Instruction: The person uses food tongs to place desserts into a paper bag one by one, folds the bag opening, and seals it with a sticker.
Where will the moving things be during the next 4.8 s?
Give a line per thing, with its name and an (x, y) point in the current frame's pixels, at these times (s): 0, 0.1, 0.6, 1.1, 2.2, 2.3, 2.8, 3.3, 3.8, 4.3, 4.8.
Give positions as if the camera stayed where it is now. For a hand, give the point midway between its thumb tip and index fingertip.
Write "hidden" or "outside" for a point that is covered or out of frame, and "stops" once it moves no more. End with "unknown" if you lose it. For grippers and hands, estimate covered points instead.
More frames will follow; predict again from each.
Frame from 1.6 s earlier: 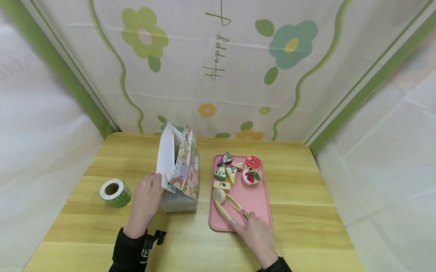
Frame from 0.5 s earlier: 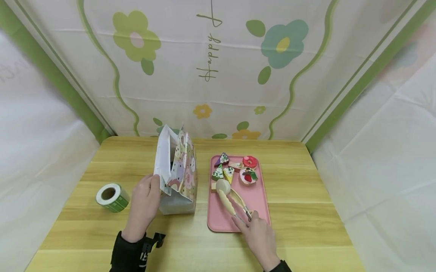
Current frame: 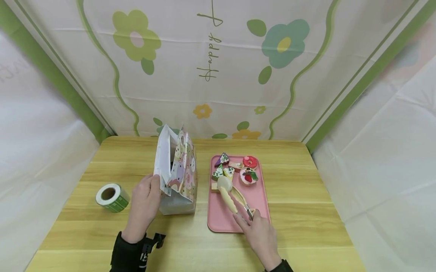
cream food tongs: (235, 200) (235, 199) (235, 191) (229, 176) (189, 154) (190, 154) (202, 152) (246, 151) (259, 175) (257, 184) (256, 183)
small white round dessert: (224, 184) (225, 183) (224, 172) (214, 158) (170, 141) (170, 141) hidden hidden hidden hidden hidden
right hand: (243, 222) (243, 221) (242, 213) (236, 198) (204, 173) (204, 173) (218, 172) (254, 169) (265, 195) (262, 203) (258, 200)

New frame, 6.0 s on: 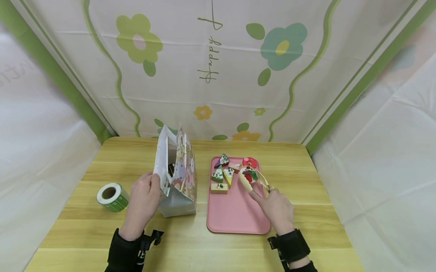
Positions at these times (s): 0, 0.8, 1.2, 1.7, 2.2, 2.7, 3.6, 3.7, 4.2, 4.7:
cream food tongs: (255, 181) (255, 171) (253, 167) (248, 163) (242, 156) (220, 144) (185, 151) stops
round pink fruit-topped cake: (249, 175) (246, 161) (244, 156) (238, 150) (231, 144) (206, 131) (172, 146) (172, 147) (171, 147) hidden
left hand: (156, 180) (156, 179) (156, 178) (154, 181) (154, 182) (158, 176) (143, 183) stops
right hand: (258, 199) (259, 192) (258, 190) (254, 186) (250, 181) (230, 170) (196, 171) stops

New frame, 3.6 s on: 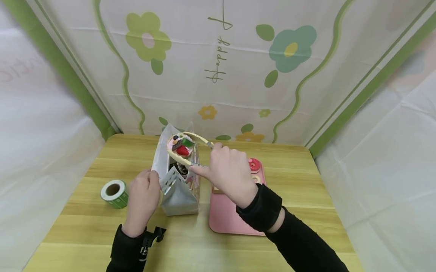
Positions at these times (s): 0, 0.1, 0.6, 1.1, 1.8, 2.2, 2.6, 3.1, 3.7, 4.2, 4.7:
cream food tongs: (193, 150) (191, 150) (191, 149) (192, 151) (225, 154) (266, 175) (271, 175) (266, 169) (254, 169) stops
right hand: (203, 170) (202, 170) (203, 169) (204, 169) (236, 176) (270, 194) (274, 192) (269, 183) (258, 184) stops

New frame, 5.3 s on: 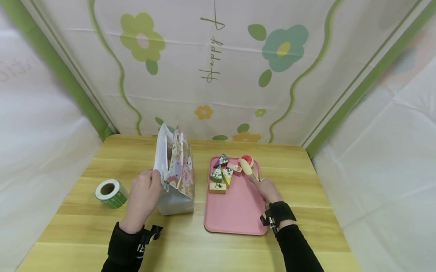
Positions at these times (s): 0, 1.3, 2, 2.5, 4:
cream food tongs: (250, 169) (250, 169) (252, 168) (249, 156) (186, 147)
red glazed donut: (247, 161) (247, 162) (248, 158) (243, 142) (169, 132)
left hand: (151, 180) (149, 180) (142, 179) stops
right hand: (255, 184) (255, 184) (256, 183) (253, 175) (200, 166)

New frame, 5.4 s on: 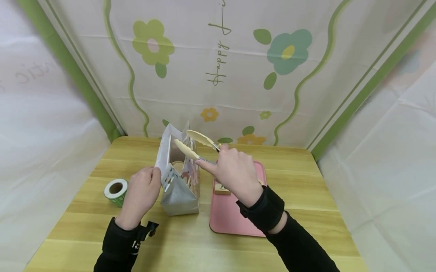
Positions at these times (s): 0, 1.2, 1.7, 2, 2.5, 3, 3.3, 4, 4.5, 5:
cream food tongs: (198, 147) (240, 145) (252, 157) (259, 171) (258, 176) (253, 174) (253, 177) (255, 181) (261, 186) (262, 186)
pink layered cake slice: (241, 169) (241, 169) (241, 169) (241, 169) (241, 169) (241, 169) (241, 168) (244, 169) (253, 172) (252, 171)
right hand: (211, 165) (247, 163) (258, 175) (263, 189) (267, 194) (263, 187) (264, 191) (263, 195) (270, 203) (269, 203)

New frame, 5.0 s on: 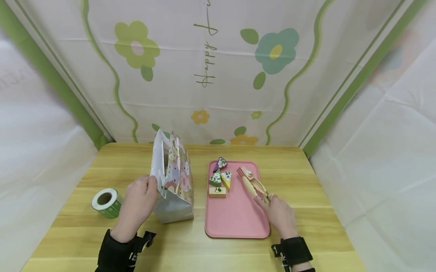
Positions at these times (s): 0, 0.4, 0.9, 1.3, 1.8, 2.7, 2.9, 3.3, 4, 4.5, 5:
cream food tongs: (255, 187) (254, 185) (253, 182) (251, 179) (249, 174) (222, 167) (221, 166) (216, 159) (203, 150) (187, 147) (187, 152)
pink layered cake slice: (245, 173) (244, 170) (242, 165) (241, 161) (237, 156) (207, 150) (204, 148) (198, 141) (183, 132) (165, 131) (164, 140)
left hand: (149, 185) (150, 185) (149, 185) (149, 185) (148, 186) (143, 186) stops
right hand: (263, 205) (262, 203) (260, 201) (259, 198) (256, 196) (232, 188) (231, 187) (228, 181) (218, 172) (205, 168) (204, 169)

